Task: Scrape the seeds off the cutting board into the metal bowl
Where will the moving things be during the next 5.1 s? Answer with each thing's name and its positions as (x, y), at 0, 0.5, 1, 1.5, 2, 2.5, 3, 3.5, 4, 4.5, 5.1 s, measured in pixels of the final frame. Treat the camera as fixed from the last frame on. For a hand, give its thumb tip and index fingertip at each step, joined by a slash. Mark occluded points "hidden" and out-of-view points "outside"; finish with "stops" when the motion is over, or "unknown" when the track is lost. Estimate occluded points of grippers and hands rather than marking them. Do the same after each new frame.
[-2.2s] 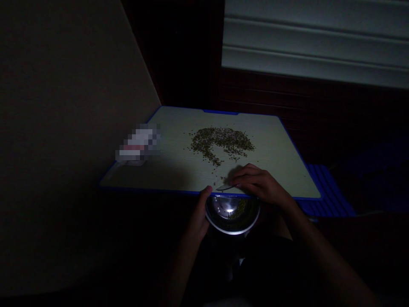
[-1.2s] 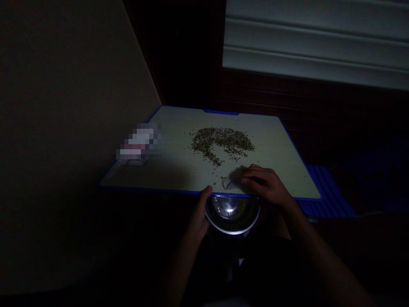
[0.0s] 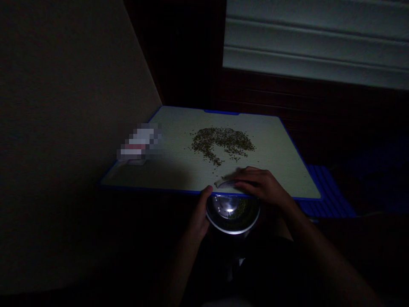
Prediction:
small clear plastic scraper: (224, 182) (223, 179) (221, 176) (223, 178) (222, 177) (220, 180) (222, 183) (224, 185) (228, 177) (231, 172) (235, 170)
right hand: (237, 186)/(228, 181) (233, 183)/(225, 178) (233, 178)/(224, 175) (234, 181)/(228, 179) (233, 180)/(224, 176) (231, 181)/(222, 181) (234, 183)/(229, 183) (234, 185)/(234, 188) (240, 175)/(239, 177) (241, 173)/(238, 173) (243, 172)/(245, 175)

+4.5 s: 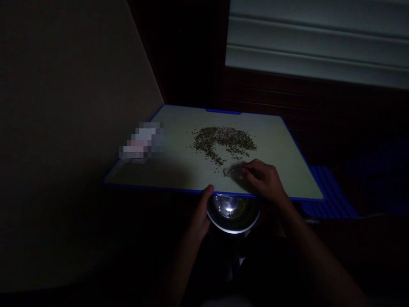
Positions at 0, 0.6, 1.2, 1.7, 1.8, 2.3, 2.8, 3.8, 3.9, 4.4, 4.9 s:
small clear plastic scraper: (233, 171) (236, 170) (235, 172) (236, 162) (236, 162) (235, 166) (231, 165) (231, 169) (231, 168) (231, 167) (231, 170)
right hand: (243, 173)/(240, 172) (245, 172)/(247, 175) (242, 173)/(243, 176) (246, 165)/(243, 164) (245, 165)/(242, 164) (243, 169)/(240, 168) (243, 167)/(236, 162) (243, 170)/(234, 170) (241, 171)/(234, 170) (245, 171)/(235, 169) (245, 171)/(234, 171)

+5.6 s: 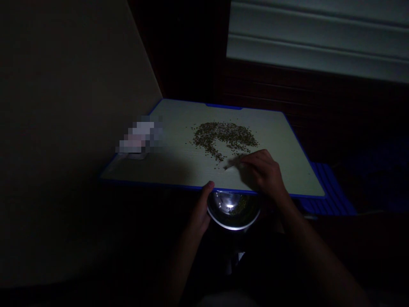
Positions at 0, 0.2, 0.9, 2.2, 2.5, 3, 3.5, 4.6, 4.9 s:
small clear plastic scraper: (233, 164) (231, 160) (231, 164) (236, 171) (234, 179) (234, 182) (234, 162) (232, 162) (233, 167)
right hand: (247, 165)/(238, 163) (247, 164)/(239, 160) (243, 164)/(235, 163) (245, 167)/(241, 169) (244, 173)/(238, 175) (244, 176)/(240, 179) (246, 163)/(239, 159) (245, 164)/(237, 162) (244, 165)/(237, 164)

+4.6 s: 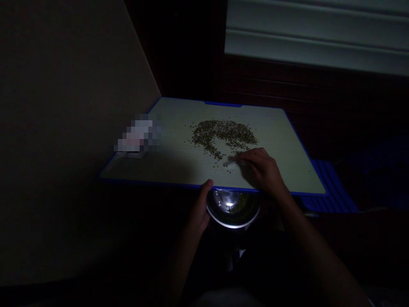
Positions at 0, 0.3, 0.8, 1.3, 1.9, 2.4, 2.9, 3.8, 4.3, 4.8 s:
small clear plastic scraper: (231, 160) (232, 165) (234, 168) (232, 177) (230, 179) (229, 163) (221, 167) (227, 155) (226, 159) (225, 163)
right hand: (245, 162)/(236, 159) (243, 162)/(236, 161) (244, 164)/(237, 164) (242, 171)/(235, 171) (240, 174)/(235, 175) (242, 163)/(237, 159) (230, 171)/(223, 168) (239, 155)/(234, 151) (237, 161)/(230, 157) (237, 162)/(230, 160)

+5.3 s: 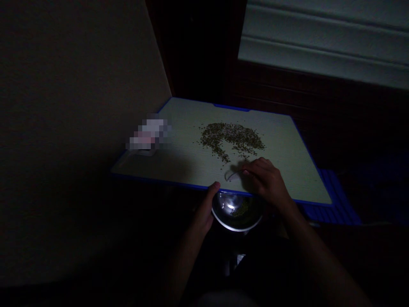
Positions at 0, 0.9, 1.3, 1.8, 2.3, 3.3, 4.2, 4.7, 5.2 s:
small clear plastic scraper: (233, 174) (232, 178) (232, 167) (233, 163) (228, 160) (226, 170) (233, 183) (235, 187) (237, 152)
right hand: (244, 173)/(240, 173) (250, 176)/(245, 176) (243, 168)/(239, 167) (241, 166)/(239, 164) (238, 163)/(234, 160) (239, 170)/(231, 168) (248, 185)/(242, 183) (252, 187)/(245, 186) (249, 154)/(244, 152)

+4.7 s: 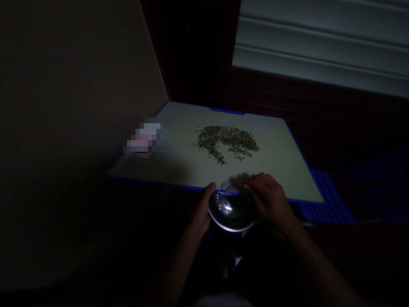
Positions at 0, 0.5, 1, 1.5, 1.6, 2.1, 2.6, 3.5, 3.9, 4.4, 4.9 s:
small clear plastic scraper: (231, 188) (232, 154) (226, 152) (227, 152) (227, 152) (230, 152) (233, 155) (231, 160) (234, 159) (238, 163) (241, 166)
left hand: (215, 183)/(220, 187) (214, 184)/(215, 182) stops
right hand: (247, 188)/(241, 186) (244, 156)/(239, 154) (235, 152)/(229, 154) (235, 152)/(230, 154) (236, 153)/(231, 154) (242, 152)/(236, 152) (242, 155)/(237, 155) (242, 156)/(236, 157) (248, 160)/(241, 158) (251, 165)/(245, 162) (254, 171)/(245, 167)

